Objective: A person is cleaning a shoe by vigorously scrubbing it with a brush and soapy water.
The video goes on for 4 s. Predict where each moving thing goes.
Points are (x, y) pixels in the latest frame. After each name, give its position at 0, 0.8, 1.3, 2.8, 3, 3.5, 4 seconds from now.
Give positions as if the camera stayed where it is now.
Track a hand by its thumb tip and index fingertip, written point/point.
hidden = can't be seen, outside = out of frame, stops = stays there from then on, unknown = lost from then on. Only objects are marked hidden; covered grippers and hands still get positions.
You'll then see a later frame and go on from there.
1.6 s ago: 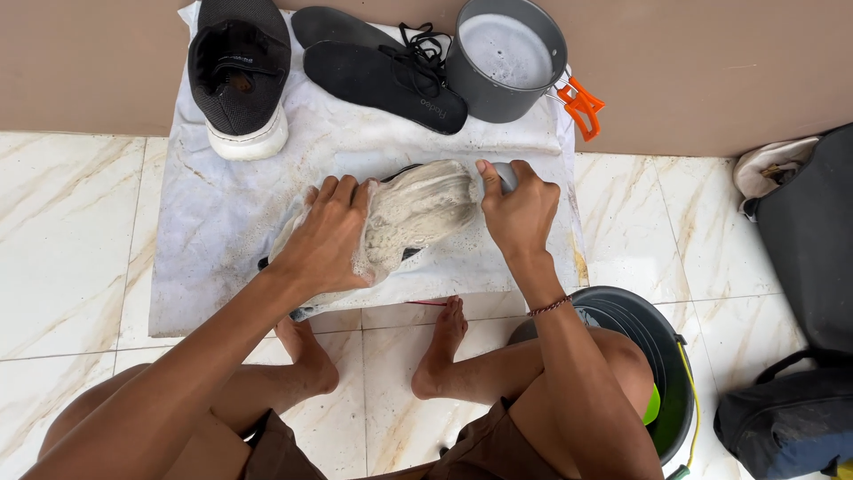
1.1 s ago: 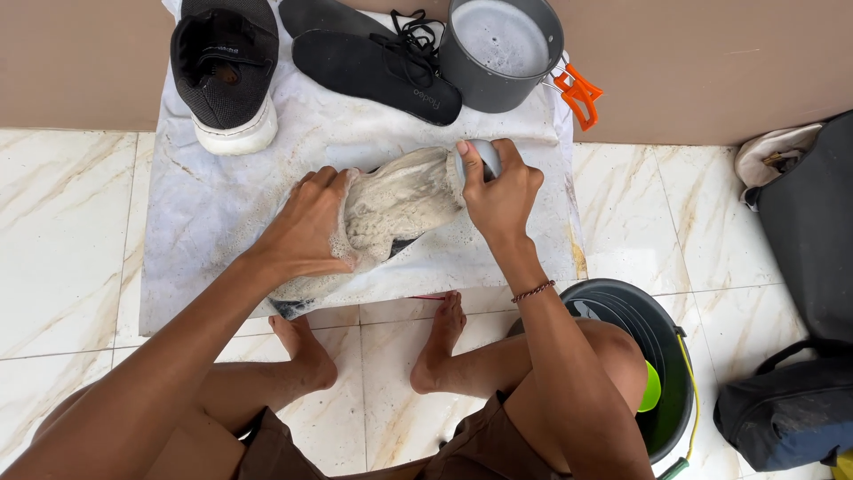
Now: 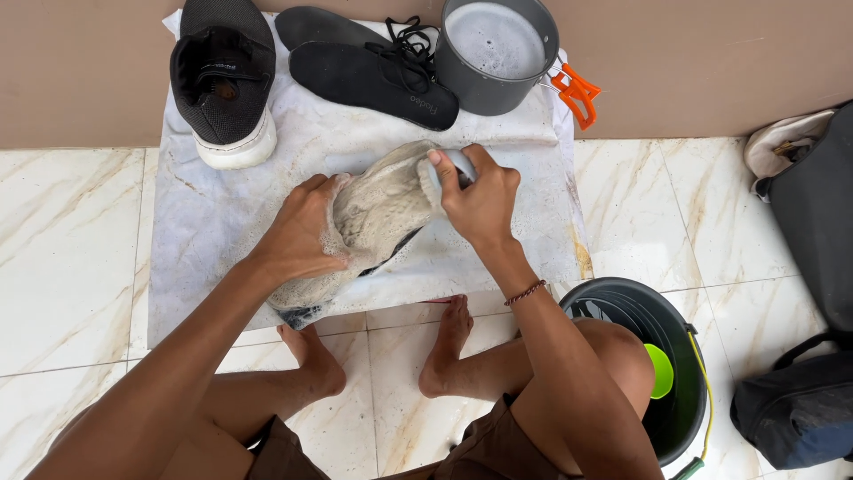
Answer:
soapy black sneaker with white sole: (360, 228) (360, 230) (357, 231) (356, 242) (350, 253) (354, 250) (354, 245)
light blue scrub brush: (444, 173) (461, 173) (461, 184) (428, 175) (362, 203) (385, 189) (450, 180)
left hand: (341, 249)/(350, 187) (341, 251)/(351, 182) (338, 255)/(348, 183) (335, 261)/(351, 209) (330, 268)/(340, 216) (332, 268)/(343, 207) (337, 271)/(345, 204)
right hand: (434, 153)/(453, 173) (466, 151)/(475, 177) (463, 165)/(468, 196) (432, 155)/(441, 188) (360, 187)/(374, 212) (381, 175)/(394, 200) (469, 156)/(469, 182)

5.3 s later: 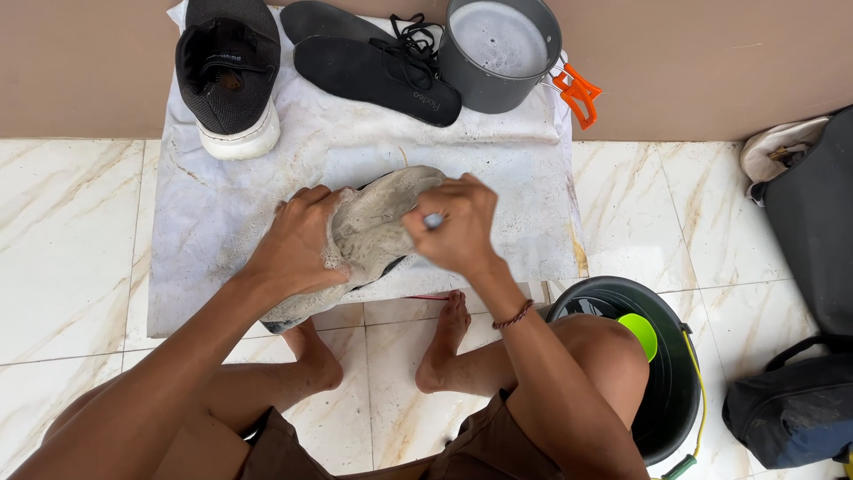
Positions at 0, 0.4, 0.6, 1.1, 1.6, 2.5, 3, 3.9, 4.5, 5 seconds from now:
soapy black sneaker with white sole: (353, 244) (353, 242) (349, 246) (353, 247) (356, 241) (353, 245) (342, 258) (350, 244) stops
light blue scrub brush: (432, 220) (463, 186) (388, 236) (422, 211) (448, 188) (422, 191) (360, 238) (456, 209) (458, 205) (447, 210)
left hand: (336, 263)/(350, 201) (335, 266)/(348, 201) (333, 267)/(346, 204) (341, 272)/(349, 202) (343, 275)/(350, 199) (342, 275)/(348, 198) (343, 281)/(344, 211) (335, 275)/(346, 204) stops
right hand: (419, 207)/(427, 232) (471, 170)/(475, 197) (379, 220)/(388, 244) (419, 192)/(422, 221) (451, 173)/(454, 201) (416, 180)/(420, 207) (347, 228)/(365, 245) (460, 191)/(464, 221) (464, 189)/(473, 218) (455, 192)/(467, 221)

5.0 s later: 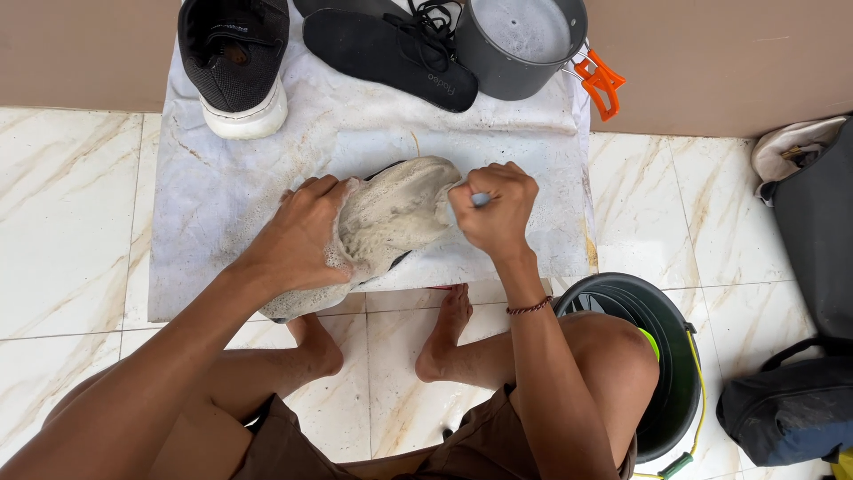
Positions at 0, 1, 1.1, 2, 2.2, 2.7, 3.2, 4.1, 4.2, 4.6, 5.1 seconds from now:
soapy black sneaker with white sole: (356, 233) (361, 233) (363, 231) (360, 236) (368, 234) (361, 233) (357, 229) (366, 192) (368, 199) (364, 203) (363, 173)
light blue scrub brush: (462, 201) (435, 153) (457, 150) (395, 215) (476, 174) (469, 188) (484, 176) (524, 13) (514, 19) (519, 23) outside
left hand: (339, 262)/(355, 196) (348, 263)/(359, 190) (350, 264)/(360, 192) (354, 261)/(355, 204) (359, 261)/(363, 203) (356, 259)/(357, 199) (352, 259)/(355, 188) (352, 260)/(414, 154) (355, 268)/(427, 174) (321, 261)/(372, 145) (313, 222)/(343, 126)
right hand: (471, 183)/(483, 214) (448, 131)/(455, 161) (476, 127)/(477, 155) (386, 201)/(398, 222) (494, 156)/(494, 184) (485, 173)/(489, 203) (499, 131)/(494, 158) (506, 10)/outside (500, 15)/outside (506, 24)/(538, 1) outside

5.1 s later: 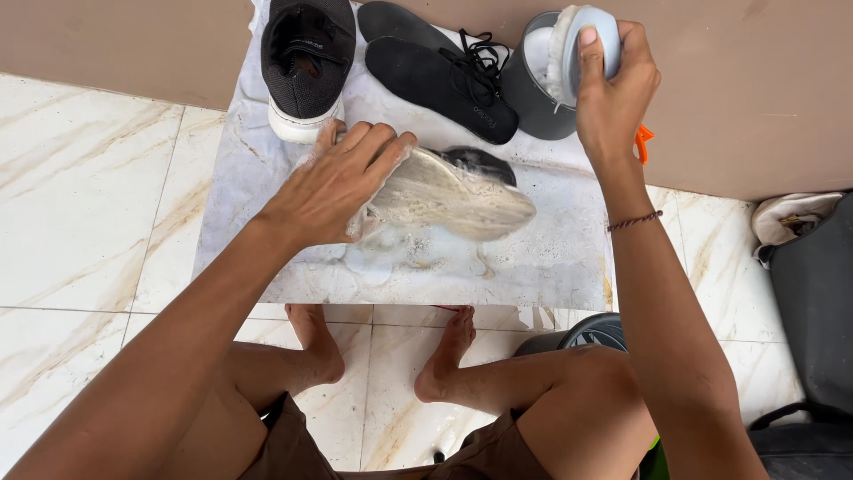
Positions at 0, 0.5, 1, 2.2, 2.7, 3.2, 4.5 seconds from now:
soapy black sneaker with white sole: (416, 189) (441, 188) (448, 193) (454, 188) (444, 191) (448, 182) (449, 177)
light blue scrub brush: (586, 51) (544, 168) (476, 208) (528, 159) (459, 178) (401, 219) (488, 165)
left hand: (358, 228)/(409, 144) (363, 194)/(401, 154) (384, 245)/(414, 148) (385, 253)/(387, 162) (377, 256)/(385, 153) (400, 267)/(409, 145) (417, 247)/(427, 135)
right hand: (592, 28)/(597, 45) (523, 156)/(543, 173) (457, 196)/(481, 214) (520, 136)/(547, 154) (437, 171)/(464, 177) (371, 221)/(409, 219) (472, 146)/(493, 161)

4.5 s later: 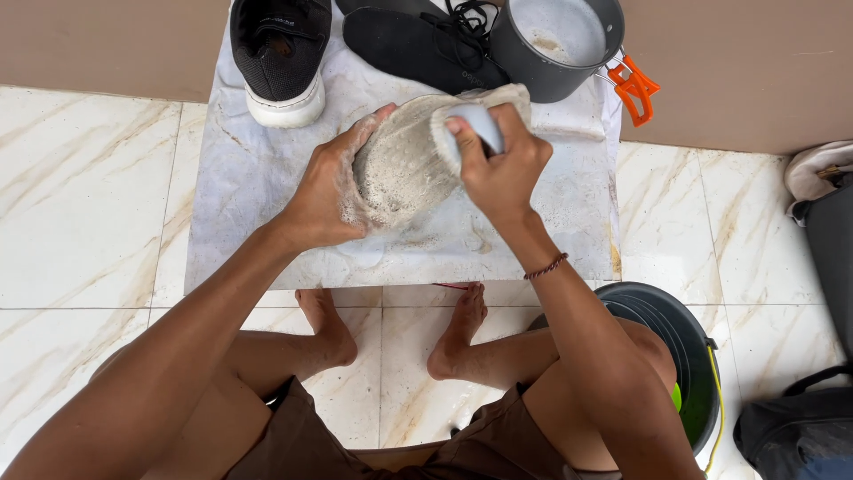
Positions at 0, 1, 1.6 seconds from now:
light blue scrub brush: (468, 135) (390, 187) (484, 140)
left hand: (398, 228)/(396, 108) (374, 224)/(382, 116) (375, 226)/(379, 117)
right hand: (448, 116)/(473, 131) (364, 188)/(398, 186) (468, 113)/(488, 141)

